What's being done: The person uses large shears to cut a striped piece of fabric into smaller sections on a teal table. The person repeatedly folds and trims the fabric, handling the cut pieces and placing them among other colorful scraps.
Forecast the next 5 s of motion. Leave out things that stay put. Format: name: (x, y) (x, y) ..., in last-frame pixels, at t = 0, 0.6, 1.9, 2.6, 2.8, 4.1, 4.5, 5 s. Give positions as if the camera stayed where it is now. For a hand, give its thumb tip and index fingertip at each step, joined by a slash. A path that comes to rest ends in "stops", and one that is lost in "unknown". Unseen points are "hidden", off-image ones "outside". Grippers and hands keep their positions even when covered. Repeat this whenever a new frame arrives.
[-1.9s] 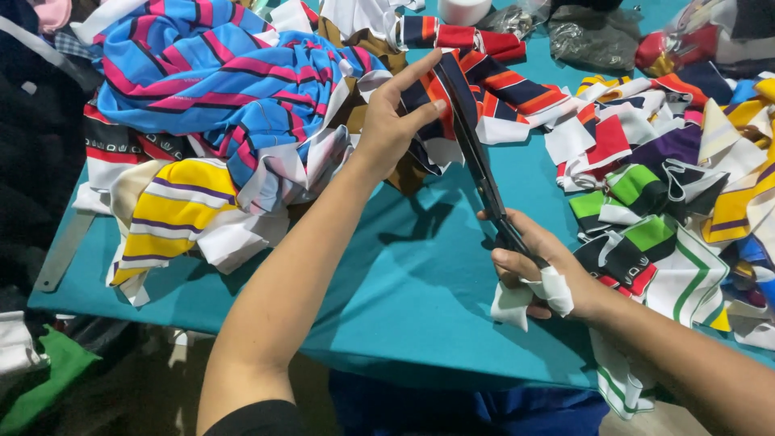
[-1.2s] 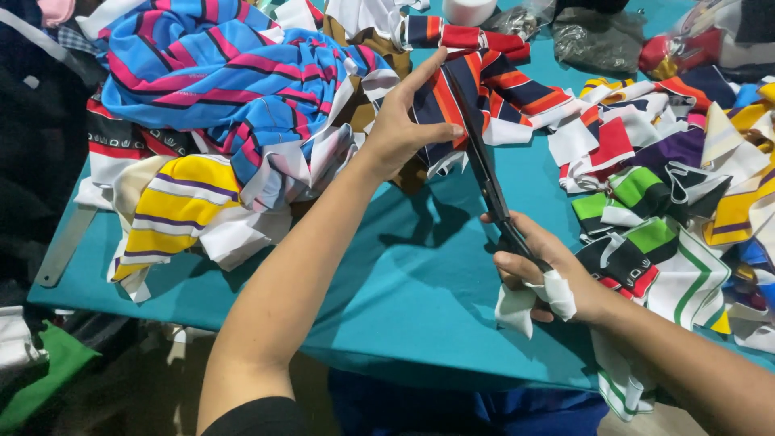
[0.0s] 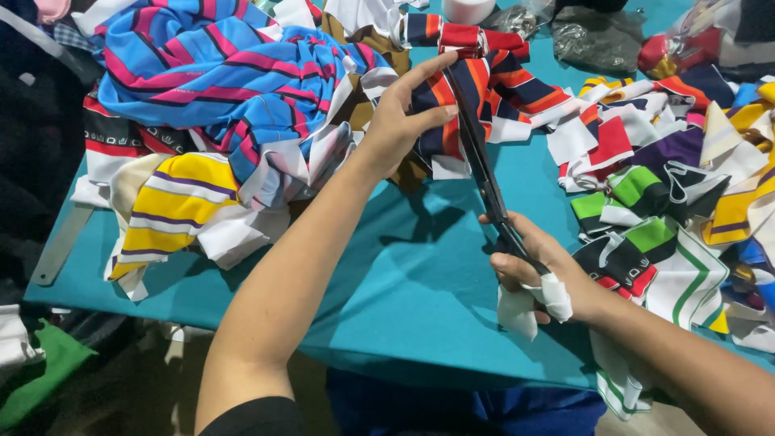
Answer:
navy and orange striped fabric: (475, 99) (472, 99) (471, 105) (471, 105) (469, 106) (468, 119) stops
left hand: (455, 108)/(456, 59) (464, 122)/(455, 50) (460, 114)/(454, 57) (457, 113)/(454, 60) (442, 97)/(443, 55) (459, 118)/(454, 59) (453, 108)/(450, 56) (445, 109)/(445, 54)
right hand: (497, 260)/(477, 223) (513, 259)/(482, 220) (500, 260)/(479, 221) (497, 259)/(479, 222) (499, 258)/(478, 221) (507, 265)/(481, 222) (496, 264)/(478, 225) (506, 270)/(480, 223)

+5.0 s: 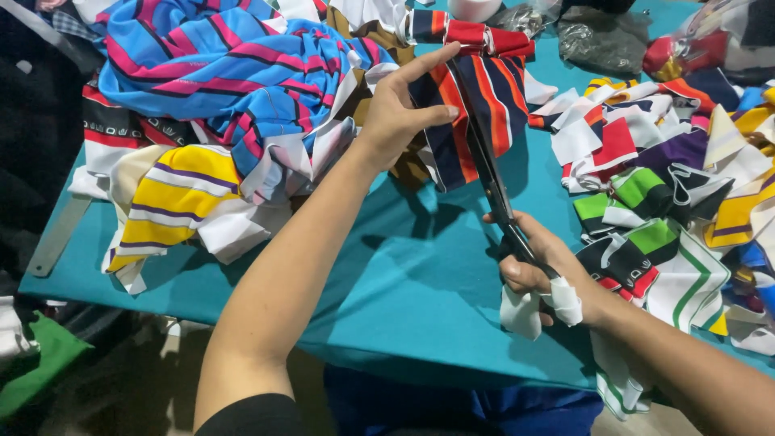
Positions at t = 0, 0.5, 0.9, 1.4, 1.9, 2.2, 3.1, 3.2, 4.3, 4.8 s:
left hand: (454, 106)/(455, 51) (462, 108)/(461, 54) (456, 104)/(453, 50) (469, 127)/(464, 47) (458, 107)/(456, 48) (463, 116)/(458, 50) (464, 117)/(459, 51) (459, 104)/(458, 51) (459, 110)/(453, 46) (455, 100)/(455, 49)

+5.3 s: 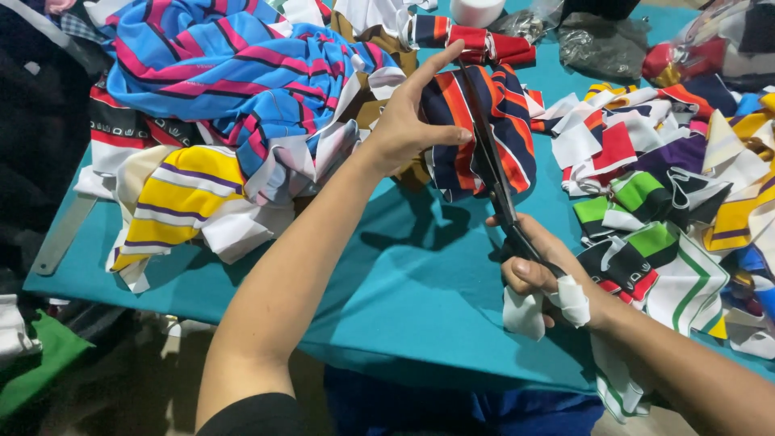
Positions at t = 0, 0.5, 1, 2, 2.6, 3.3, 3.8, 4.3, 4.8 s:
left hand: (469, 128)/(462, 49) (476, 136)/(464, 53) (467, 111)/(465, 51) (477, 138)/(462, 46) (477, 141)/(465, 53) (448, 91)/(456, 57) (473, 122)/(466, 52) (461, 99)/(462, 52) (469, 117)/(464, 52)
right hand: (517, 261)/(486, 227) (508, 267)/(489, 231) (510, 268)/(487, 228) (510, 263)/(487, 228) (512, 264)/(488, 225) (508, 266)/(486, 230) (512, 264)/(486, 227) (504, 265)/(485, 228) (500, 265)/(485, 229)

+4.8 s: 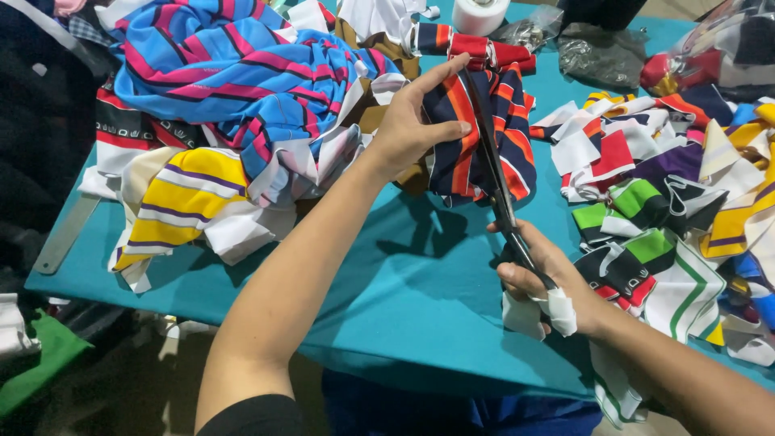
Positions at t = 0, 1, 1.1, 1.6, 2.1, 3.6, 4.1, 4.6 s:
left hand: (471, 123)/(467, 60) (468, 124)/(466, 60) (468, 124)/(465, 59) (466, 109)/(463, 60) (469, 123)/(465, 65) (462, 109)/(467, 64) (474, 127)/(470, 60) (478, 141)/(471, 59)

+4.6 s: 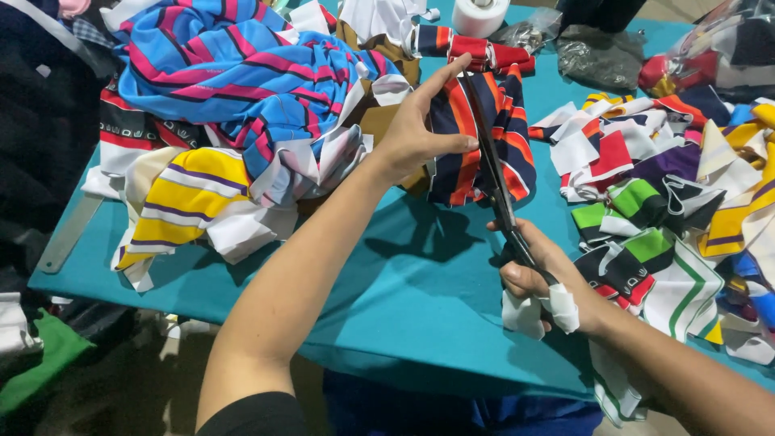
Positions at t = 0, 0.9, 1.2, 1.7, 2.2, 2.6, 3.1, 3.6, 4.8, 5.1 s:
large black shears: (500, 203) (594, 162) (550, 115) (575, 117) (598, 193) (594, 171) (576, 182) (582, 133) (573, 124) (571, 119)
navy and orange striped fabric: (481, 137) (465, 144) (476, 144) (505, 149) (534, 155) (529, 158) (528, 161) (522, 167) (542, 148) (527, 168)
left hand: (478, 141)/(470, 60) (412, 90)/(424, 75) (449, 134)/(461, 119) (450, 133)/(465, 120) (450, 136)/(460, 124) (447, 136)/(460, 125) (450, 137)/(459, 124) (451, 131)/(452, 99) (482, 189)/(470, 165) (487, 165)/(463, 176)
right hand: (510, 270)/(487, 231) (581, 249)/(627, 171) (520, 200)/(561, 123) (565, 200)/(601, 126) (633, 260)/(640, 187) (591, 246)/(623, 179) (568, 252)/(596, 193) (593, 228)/(613, 150) (540, 180)/(576, 135) (545, 177)/(580, 130)

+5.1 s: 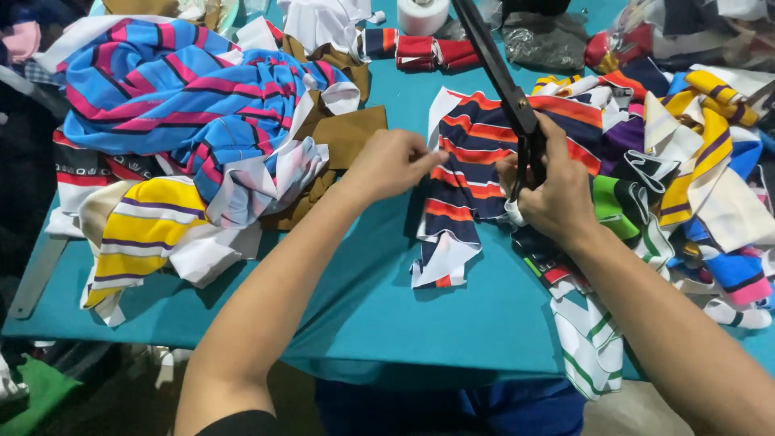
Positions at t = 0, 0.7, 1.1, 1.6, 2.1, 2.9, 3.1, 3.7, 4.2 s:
large black shears: (517, 104) (545, 93) (540, 94) (547, 118) (501, 120) (510, 116) (523, 120) (510, 130) (489, 156)
navy and orange striped fabric: (482, 157) (485, 147) (483, 145) (488, 148) (472, 143) (474, 142) (475, 141) (480, 144) (473, 157)
left hand: (442, 159)/(422, 172) (438, 103)/(443, 73) (410, 86)/(405, 62) (423, 162)/(398, 164) (409, 136)/(399, 140) (411, 164)/(447, 149) (410, 154)/(436, 141) (420, 158)/(444, 151) (398, 137)/(423, 117)
right hand: (501, 164)/(527, 114) (510, 153)/(552, 106) (510, 156)/(550, 104) (504, 179)/(546, 128) (489, 182)/(511, 127) (495, 179)/(523, 117) (492, 190)/(518, 135) (491, 229)/(496, 155) (513, 224)/(479, 181)

